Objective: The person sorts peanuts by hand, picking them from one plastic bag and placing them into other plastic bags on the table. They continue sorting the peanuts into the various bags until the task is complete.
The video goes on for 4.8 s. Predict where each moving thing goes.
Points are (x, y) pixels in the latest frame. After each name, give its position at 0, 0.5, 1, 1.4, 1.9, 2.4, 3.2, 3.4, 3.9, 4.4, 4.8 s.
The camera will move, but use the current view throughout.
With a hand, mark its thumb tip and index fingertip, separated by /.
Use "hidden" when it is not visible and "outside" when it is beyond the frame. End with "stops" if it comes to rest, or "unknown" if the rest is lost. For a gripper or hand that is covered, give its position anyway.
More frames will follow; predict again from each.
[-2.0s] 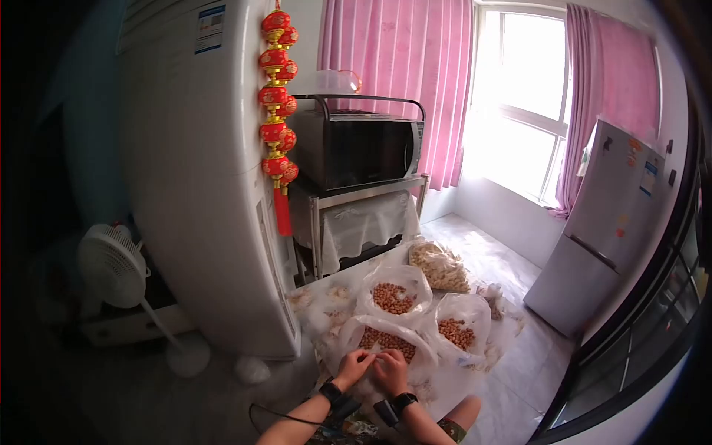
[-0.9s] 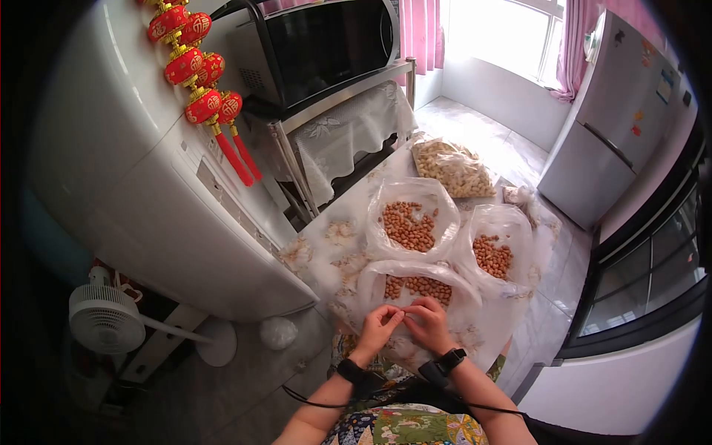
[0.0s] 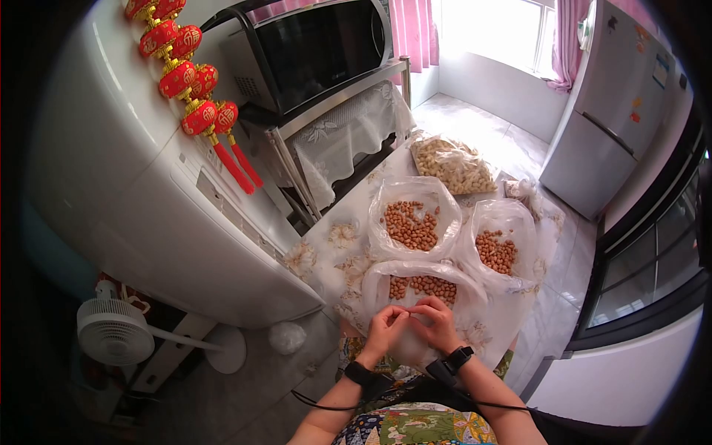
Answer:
peanut kernel: (408, 313) (407, 313) (407, 312) (406, 311) (407, 312) (408, 312) (407, 313) (399, 314) (376, 285) (401, 221) hidden
left hand: (405, 313)/(407, 313) (403, 312)/(405, 307) (405, 314)/(407, 310) (403, 311)/(405, 310) (404, 311)/(406, 311) (404, 311)/(406, 312) (402, 313)/(406, 311) (387, 311)/(395, 310) (372, 283)/(376, 282) (402, 226)/(398, 219) (403, 299)/(410, 291)

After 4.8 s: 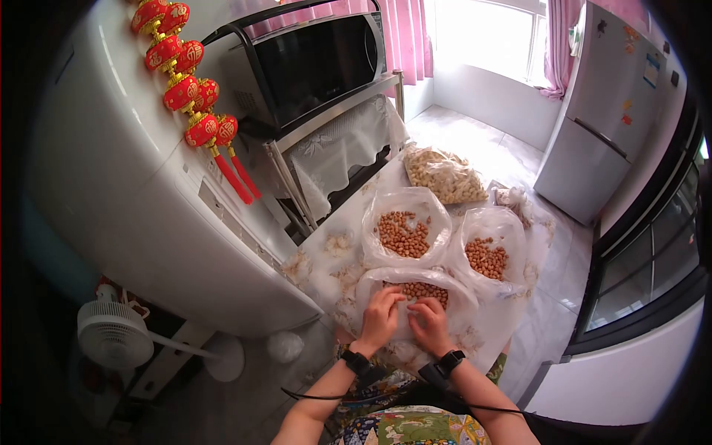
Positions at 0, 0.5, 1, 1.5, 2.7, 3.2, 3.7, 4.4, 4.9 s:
left hand: (396, 304)/(402, 297) (399, 301)/(404, 280) (413, 290)/(420, 272) (406, 306)/(408, 299) (406, 308)/(407, 298) (407, 312)/(407, 306) stops
right hand: (411, 317)/(411, 308) (422, 309)/(449, 279) (420, 309)/(439, 281) (422, 309)/(435, 286) (420, 312)/(419, 299) (418, 312)/(417, 305) (418, 313)/(416, 306) (494, 291)/(510, 268) (490, 297)/(487, 291)

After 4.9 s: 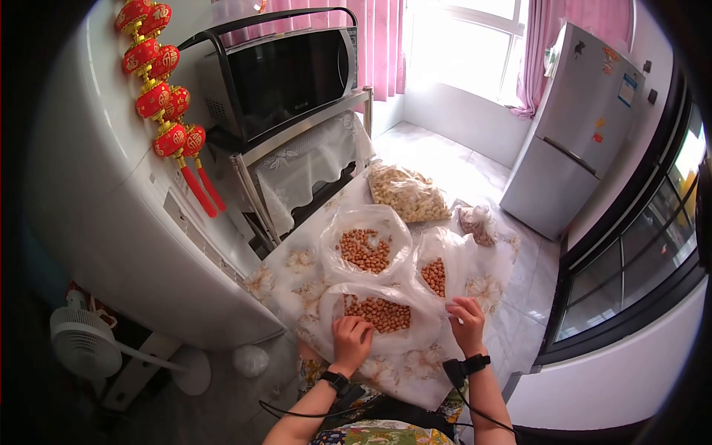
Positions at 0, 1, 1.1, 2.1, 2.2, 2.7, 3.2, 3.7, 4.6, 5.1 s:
right hand: (453, 314)/(449, 308) (377, 283)/(374, 277) (379, 289)/(376, 282) (396, 341)/(396, 335) (397, 342)/(397, 337) (396, 335)/(397, 328) stops

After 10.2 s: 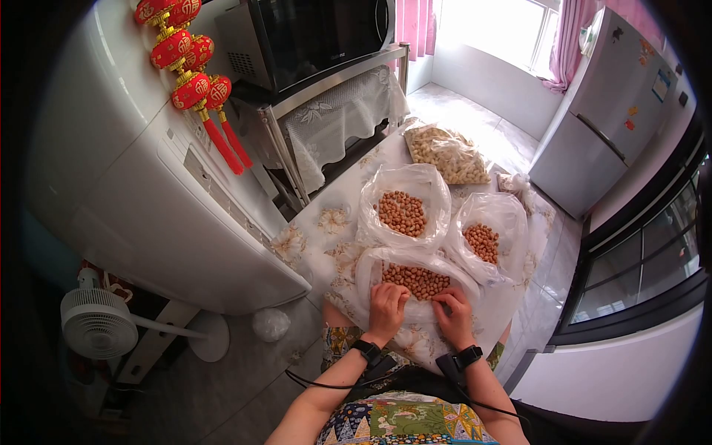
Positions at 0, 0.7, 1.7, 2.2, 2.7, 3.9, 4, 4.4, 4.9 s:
peanut kernel: (407, 294) (414, 288) (475, 270) hidden hidden hidden hidden hidden hidden
left hand: (410, 292)/(405, 293) (416, 287)/(410, 284) (472, 277)/(479, 261) (406, 294)/(407, 290) (412, 302)/(413, 289) (412, 302)/(409, 294) (413, 302)/(409, 295) (410, 299)/(408, 294) (409, 293)/(404, 295)

